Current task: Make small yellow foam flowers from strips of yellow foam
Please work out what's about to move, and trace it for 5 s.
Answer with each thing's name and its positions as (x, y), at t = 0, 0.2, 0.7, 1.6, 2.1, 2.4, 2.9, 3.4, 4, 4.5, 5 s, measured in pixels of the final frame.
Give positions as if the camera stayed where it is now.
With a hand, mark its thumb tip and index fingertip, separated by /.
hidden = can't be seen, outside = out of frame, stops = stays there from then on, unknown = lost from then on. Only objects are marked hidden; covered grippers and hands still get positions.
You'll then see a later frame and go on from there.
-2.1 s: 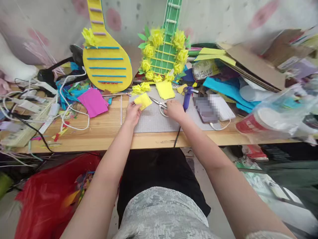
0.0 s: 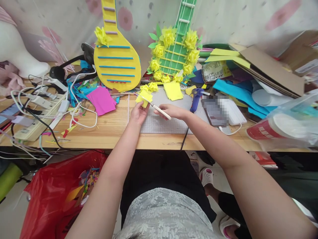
white-handled scissors: (158, 110) (160, 110) (158, 110) (168, 103) (172, 111) (182, 112) stops
yellow foam piece: (144, 98) (144, 97) (145, 98) (138, 101) (146, 101) (145, 101) (145, 100) (146, 103) (150, 105) (150, 106) (149, 101)
left hand: (143, 102)/(141, 98) (144, 102)/(142, 98) (144, 102)/(143, 98) (139, 101)/(137, 98) (147, 104)/(145, 99) (147, 105)/(146, 98) (148, 104)/(143, 100) (149, 102)/(146, 100) (150, 104)/(150, 102) (151, 107)/(149, 105) (153, 101)/(148, 103)
right hand: (150, 113)/(160, 114) (151, 113)/(161, 115) (149, 112)/(160, 114) (162, 106)/(170, 107) (164, 105)/(165, 97) (149, 104)/(147, 95) (151, 103)/(149, 97) (150, 105)/(150, 101) (153, 106)/(154, 105) (153, 109)/(154, 108) (156, 104)/(158, 103)

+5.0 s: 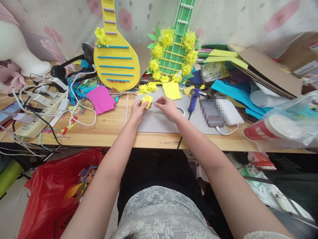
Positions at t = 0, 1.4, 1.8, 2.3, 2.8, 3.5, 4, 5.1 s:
white-handled scissors: (179, 111) (162, 107) (163, 108) (165, 106) (168, 107) (173, 110) stops
yellow foam piece: (147, 101) (145, 103) (145, 103) (140, 101) (145, 101) (171, 90) (174, 91) (163, 95)
left hand: (151, 100)/(147, 103) (147, 102)/(148, 99) (147, 103)/(148, 100) (142, 101)/(141, 98) (150, 100)/(145, 101) (155, 99)/(158, 94) (135, 96)/(138, 91) (161, 94)/(161, 95)
right hand: (154, 104)/(157, 103) (154, 112)/(164, 112) (154, 112)/(164, 112) (157, 110)/(167, 111) unknown

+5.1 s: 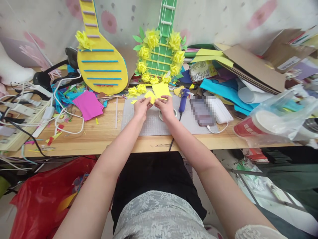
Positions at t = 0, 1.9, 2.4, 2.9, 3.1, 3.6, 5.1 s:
white-handled scissors: (162, 115) hidden hidden hidden (161, 112) (163, 114) (157, 107)
yellow foam piece: (152, 98) (145, 95) (146, 97) (147, 99) (146, 100) (146, 101) (151, 101)
left hand: (150, 97)/(150, 97) (144, 96)/(143, 94) (144, 96)/(144, 94) (146, 97)/(145, 95) (146, 98)/(146, 96) (146, 100)/(146, 100) (154, 103)/(150, 102)

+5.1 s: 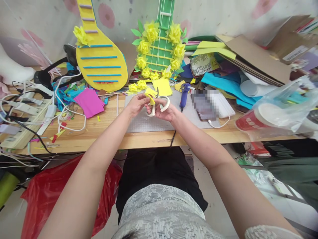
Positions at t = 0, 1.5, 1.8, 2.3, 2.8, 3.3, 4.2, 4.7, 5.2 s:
white-handled scissors: (158, 102) (164, 98) (163, 104) (162, 103) (161, 104) (161, 106) (162, 108) (161, 107) (171, 106)
yellow foam piece: (151, 96) (146, 90) (147, 85) (150, 88) (150, 92) (149, 95) (148, 98) (148, 99) (128, 93)
left hand: (154, 98)/(150, 98) (147, 91)/(145, 90) (147, 84)/(145, 84) (151, 88)/(149, 87) (149, 91)/(148, 90) (148, 94)/(147, 92) (149, 98)/(149, 95) (148, 99)/(148, 97) (128, 93)/(128, 91)
right hand: (151, 101)/(148, 99) (155, 97)/(161, 103) (155, 104)/(160, 110) (154, 99)/(159, 108) (151, 103)/(159, 110) (151, 106)/(160, 112) stops

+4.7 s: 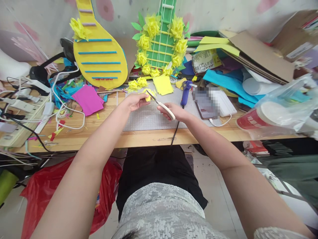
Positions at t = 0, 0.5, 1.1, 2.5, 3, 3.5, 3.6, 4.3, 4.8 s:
white-handled scissors: (162, 105) (173, 104) (184, 103) (171, 93) (168, 93) (167, 91) (168, 92) (162, 94) (163, 93)
yellow foam piece: (149, 96) (128, 90) (144, 93) hidden hidden hidden hidden hidden (149, 97)
left hand: (149, 97)/(148, 95) (128, 90)/(128, 88) (144, 90)/(140, 91) (152, 99)/(150, 103) (115, 96)/(111, 95) (113, 91)/(114, 89) (118, 89)/(118, 86) (160, 101)/(157, 94) (148, 97)/(143, 91)

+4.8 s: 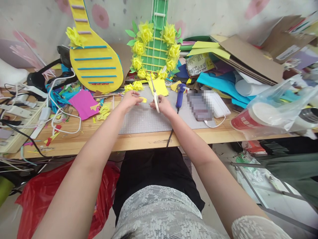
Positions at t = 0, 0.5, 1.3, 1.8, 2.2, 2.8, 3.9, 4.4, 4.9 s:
white-handled scissors: (156, 97) (159, 96) (159, 95) (155, 102) (158, 104) (163, 106) stops
yellow foam piece: (144, 100) (134, 99) (134, 99) (126, 92) (130, 96) (140, 103) (121, 96) (108, 98) (116, 101)
blue hot glue gun: (180, 94) (180, 94) (180, 94) (180, 94) (180, 94) (180, 94) (182, 91) (182, 91) (186, 88)
left hand: (143, 101)/(139, 95) (134, 100)/(127, 96) (133, 103)/(132, 100) (126, 95)/(121, 89) (132, 98)/(127, 93) (140, 105)/(139, 97) (121, 97)/(115, 94) (110, 97)/(102, 94) (115, 103)/(112, 96)
right hand: (148, 105)/(155, 100) (156, 103)/(160, 101) (156, 103)/(160, 101) (156, 108)/(157, 103) (164, 107)/(163, 99) (146, 104)/(140, 97) (174, 98)/(181, 93) (176, 97)/(180, 92) (182, 95)/(184, 91)

